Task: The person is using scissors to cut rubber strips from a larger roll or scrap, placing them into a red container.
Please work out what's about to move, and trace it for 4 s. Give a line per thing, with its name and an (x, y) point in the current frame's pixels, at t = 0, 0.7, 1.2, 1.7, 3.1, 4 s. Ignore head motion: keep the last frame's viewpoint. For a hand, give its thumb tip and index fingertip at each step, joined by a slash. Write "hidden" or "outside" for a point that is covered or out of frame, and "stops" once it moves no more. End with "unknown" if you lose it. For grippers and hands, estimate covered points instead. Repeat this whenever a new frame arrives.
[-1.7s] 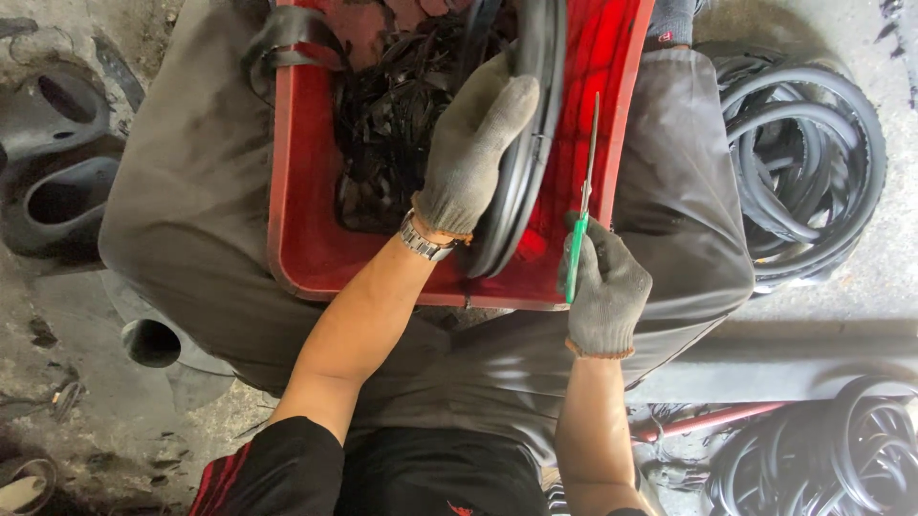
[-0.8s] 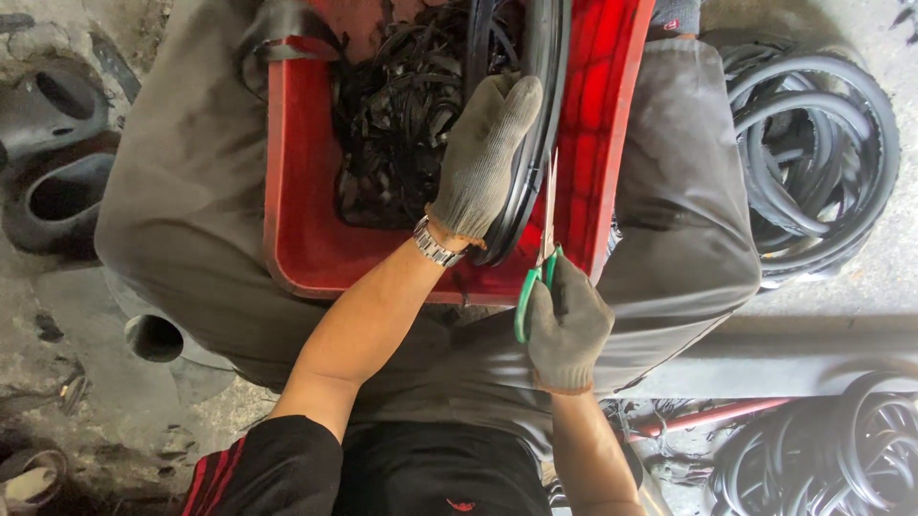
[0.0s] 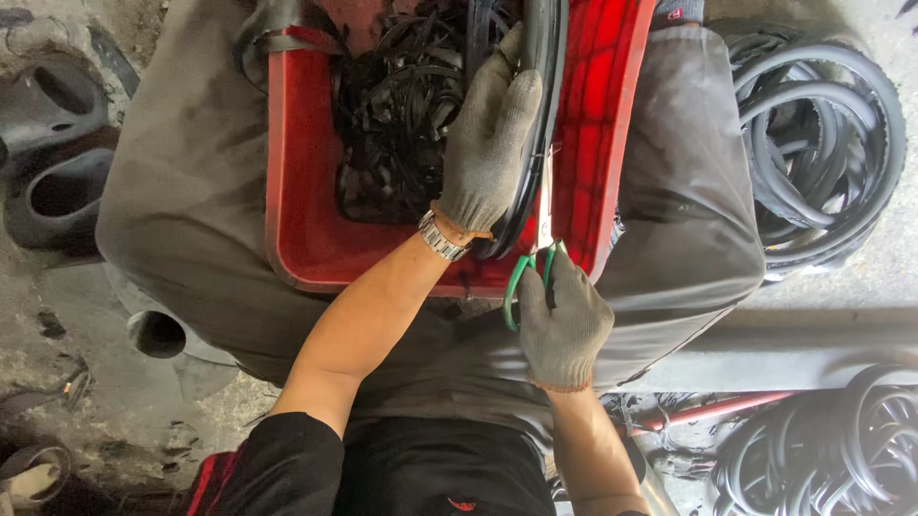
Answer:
green-handled scissors: (542, 238) (549, 207) (557, 175) (613, 149) (527, 242) (580, 172)
black rubber ring: (516, 112) (517, 111) (519, 107) (536, 110) (512, 104) (542, 103)
left hand: (527, 88)/(538, 38) (528, 87)/(530, 33) (533, 87)/(529, 34) (551, 100)/(549, 73) (513, 78)/(510, 18) (552, 107)/(541, 44)
right hand: (532, 265)/(548, 252) (539, 236)/(553, 224) (555, 203)/(568, 185) (610, 168)/(595, 166) (517, 266)/(533, 252) (569, 197)/(576, 190)

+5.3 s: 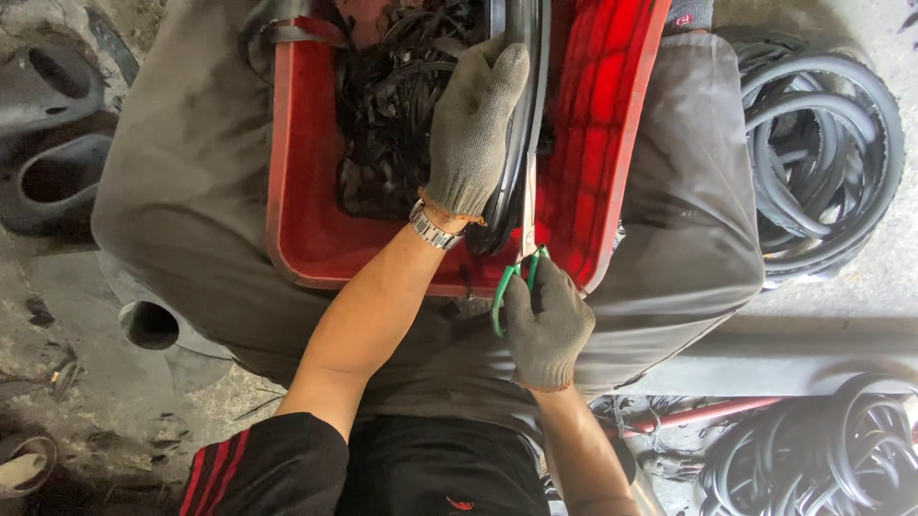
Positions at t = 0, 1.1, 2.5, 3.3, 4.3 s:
green-handled scissors: (526, 244) (564, 176) (583, 241) (537, 232) (544, 197)
black rubber ring: (511, 109) (525, 110) (552, 102) (519, 105) (520, 102)
left hand: (515, 66)/(521, 45) (540, 79)/(542, 54) (560, 131)/(574, 118) (517, 75)/(522, 31) (523, 77)/(521, 31)
right hand: (518, 274)/(533, 255) (560, 206)/(566, 197) (577, 267)/(574, 242) (524, 259)/(545, 245) (538, 225)/(550, 212)

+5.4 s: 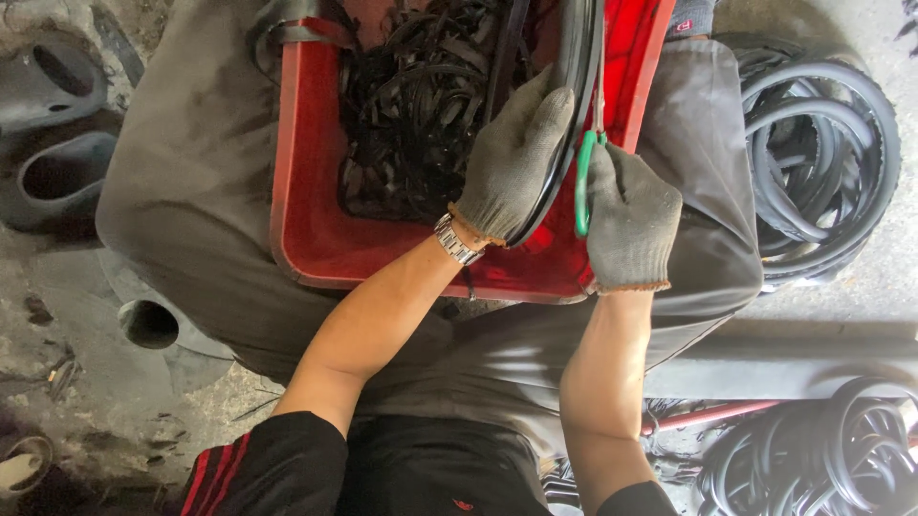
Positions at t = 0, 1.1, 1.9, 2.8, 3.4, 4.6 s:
green-handled scissors: (595, 126) (590, 235) (540, 237) (555, 195) (570, 169) (601, 232)
black rubber ring: (548, 103) (568, 100) (542, 111) (540, 110) (546, 107) (594, 110)
left hand: (560, 101)/(564, 62) (587, 81)/(588, 105) (554, 80)/(551, 31) (556, 78)/(540, 15) (566, 82)/(545, 21) (636, 35)/(644, 37)
right hand: (596, 153)/(599, 144) (588, 257)/(573, 246) (529, 262)/(539, 253) (549, 220)/(559, 213) (565, 193)/(569, 192) (599, 251)/(587, 238)

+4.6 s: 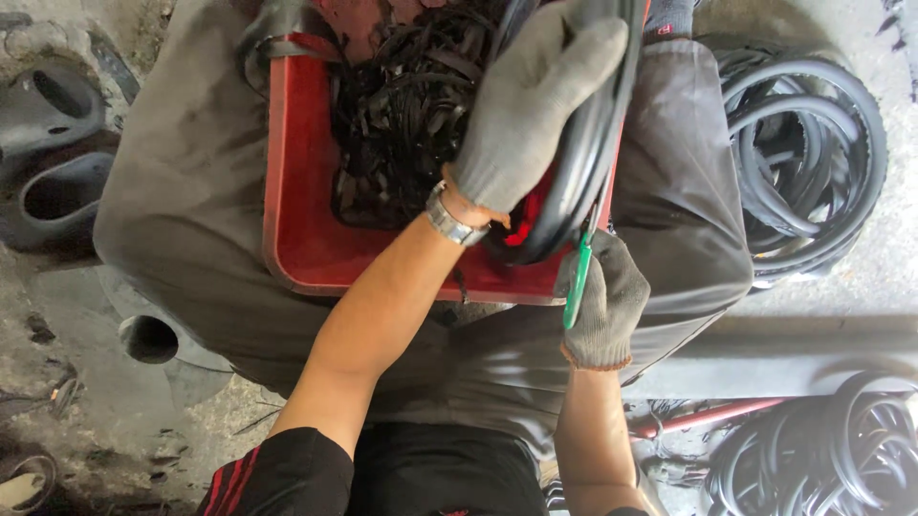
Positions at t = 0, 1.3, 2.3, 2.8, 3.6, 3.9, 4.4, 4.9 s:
green-handled scissors: (587, 232) (546, 209) (570, 156) (567, 214) (561, 256) (534, 241) (524, 230) (527, 232)
black rubber ring: (568, 115) (522, 110) (539, 111) (533, 116) (542, 101) (521, 105) stops
left hand: (601, 41)/(613, 42) (537, 71)/(519, 11) (559, 79)/(545, 33) (535, 77)/(545, 55) (570, 62)/(586, 63) (527, 62)/(540, 42) (524, 61)/(527, 19) (518, 58)/(523, 15)
right hand: (585, 251)/(573, 239) (540, 235)/(549, 230) (572, 177)/(575, 173) (565, 237)/(562, 226) (559, 278)/(548, 259) (531, 270)/(545, 249) (512, 264)/(536, 245) (517, 263)/(532, 244)

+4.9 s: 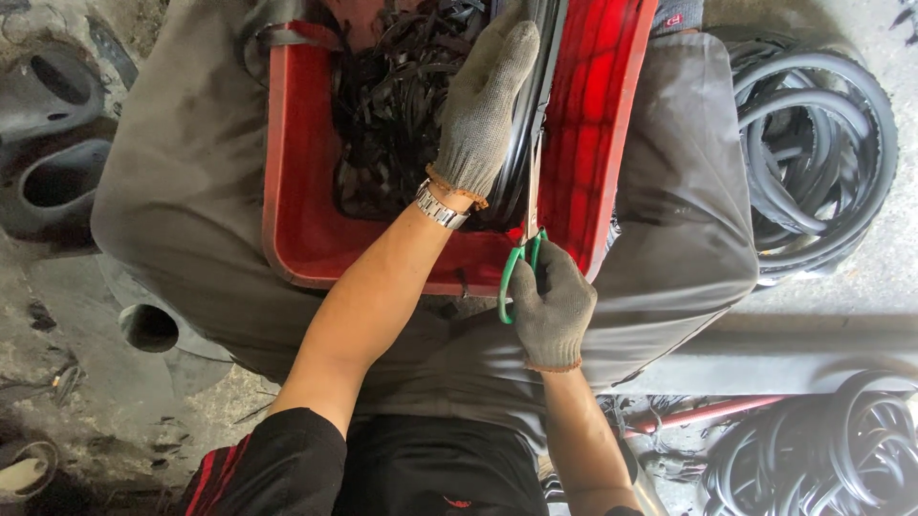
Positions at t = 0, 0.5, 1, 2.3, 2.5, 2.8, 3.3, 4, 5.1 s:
green-handled scissors: (529, 226) (530, 216) (537, 201) (536, 231) (532, 229) (534, 223) (538, 200) (552, 176) (566, 150)
right hand: (519, 258)/(534, 240) (515, 243)/(534, 228) (523, 225)/(538, 223) (527, 259)/(542, 238) (521, 257)/(538, 240) (520, 247)/(534, 237) (526, 225)/(538, 218) (544, 205)/(554, 202) (563, 180)/(574, 168)

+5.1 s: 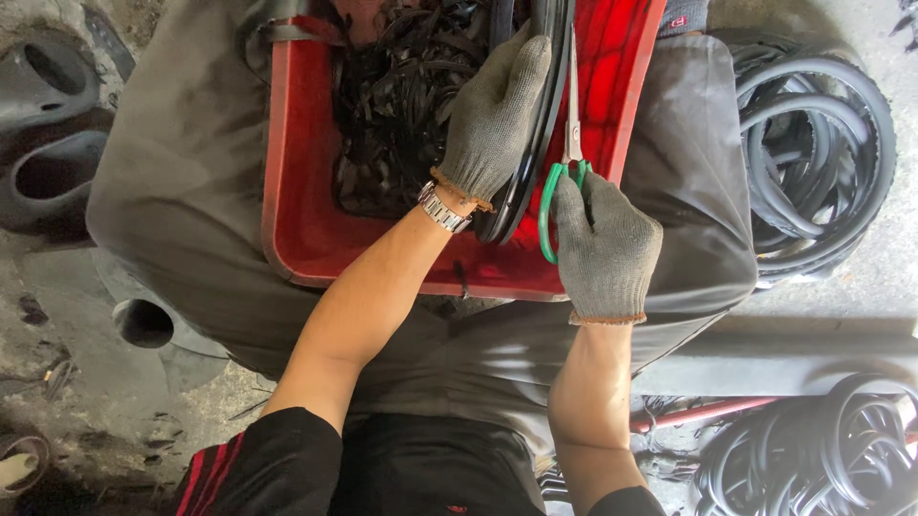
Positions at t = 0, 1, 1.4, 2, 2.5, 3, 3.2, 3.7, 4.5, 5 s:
green-handled scissors: (571, 151) (583, 225) (566, 250) (540, 223) (535, 199) (538, 187) (548, 169) (580, 178) (549, 199) (534, 208)
black rubber ring: (526, 103) (532, 112) (555, 89) (526, 97) (523, 93) (523, 93) (526, 92) (535, 95) (530, 98) (517, 98)
left hand: (537, 62)/(540, 20) (550, 59)/(558, 34) (573, 66)/(593, 51) (528, 59)/(532, 21) (523, 56)/(528, 24) (522, 49)/(535, 26) (530, 50)/(556, 66) (534, 59)/(543, 35) (532, 54)/(546, 73) (514, 48)/(530, 34)
right hand: (568, 180)/(579, 168) (583, 248)/(572, 235) (561, 271)/(566, 252) (525, 248)/(547, 234) (517, 224)/(535, 218) (524, 212)/(538, 202) (537, 194)/(546, 197) (575, 203)/(578, 191) (537, 222)/(547, 214) (524, 234)/(541, 219)

